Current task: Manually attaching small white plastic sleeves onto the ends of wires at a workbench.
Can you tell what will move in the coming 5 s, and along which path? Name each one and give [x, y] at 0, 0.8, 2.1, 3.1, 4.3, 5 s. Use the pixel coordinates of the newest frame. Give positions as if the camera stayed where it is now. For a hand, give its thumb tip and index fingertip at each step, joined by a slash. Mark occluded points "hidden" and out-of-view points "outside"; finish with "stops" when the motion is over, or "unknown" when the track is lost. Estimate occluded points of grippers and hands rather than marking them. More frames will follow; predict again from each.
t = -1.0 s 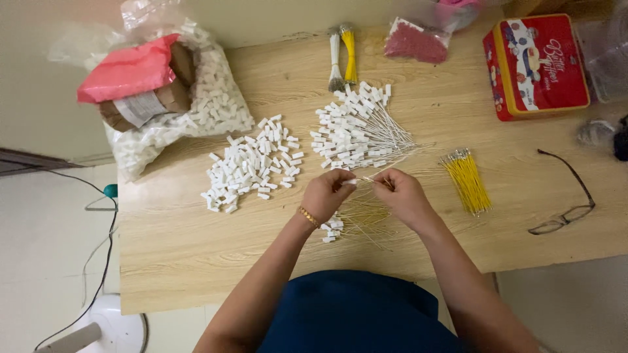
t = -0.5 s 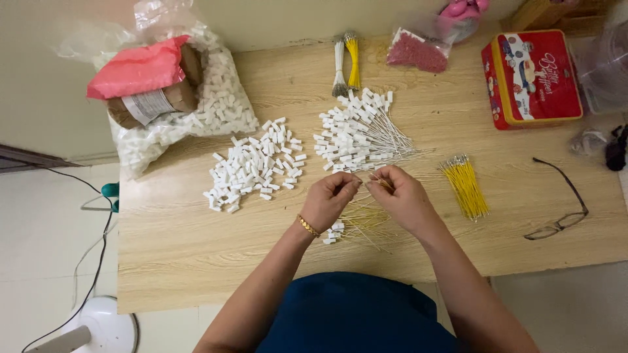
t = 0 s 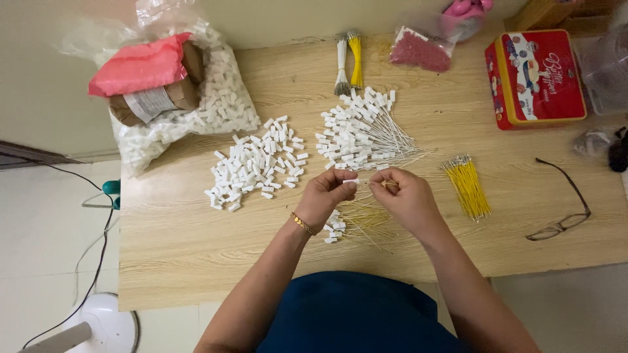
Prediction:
small bunch of yellow wires: [387, 183] [381, 189] [412, 178] [382, 182] [375, 188] [402, 182]
left hand: [355, 184]/[354, 175] [349, 173]/[354, 181] [348, 176]/[346, 164] [343, 177]/[349, 170] [347, 180]/[352, 178] [342, 175]/[338, 164]
right hand: [375, 191]/[375, 185] [371, 192]/[368, 186] [406, 175]/[405, 172] [369, 187]/[369, 180] [364, 190]/[364, 189] [395, 183]/[395, 180]

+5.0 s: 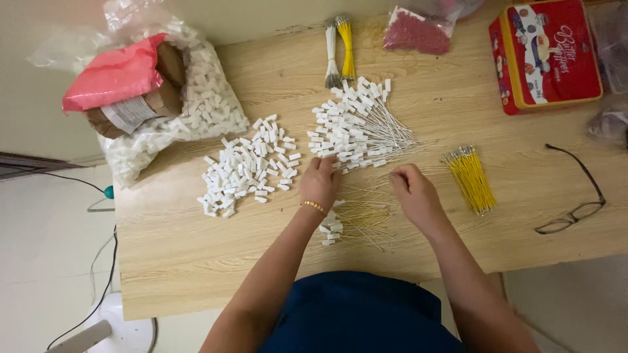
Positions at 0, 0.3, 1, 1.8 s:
small bunch of yellow wires: [400, 179] [392, 182] [365, 183] [367, 187]
left hand: [339, 173]/[335, 162] [337, 169]/[335, 164] [335, 179]/[338, 171] [341, 184]/[346, 178]
right hand: [393, 180]/[393, 177] [384, 186]/[382, 183] [357, 185]/[357, 183] [361, 191]/[361, 189]

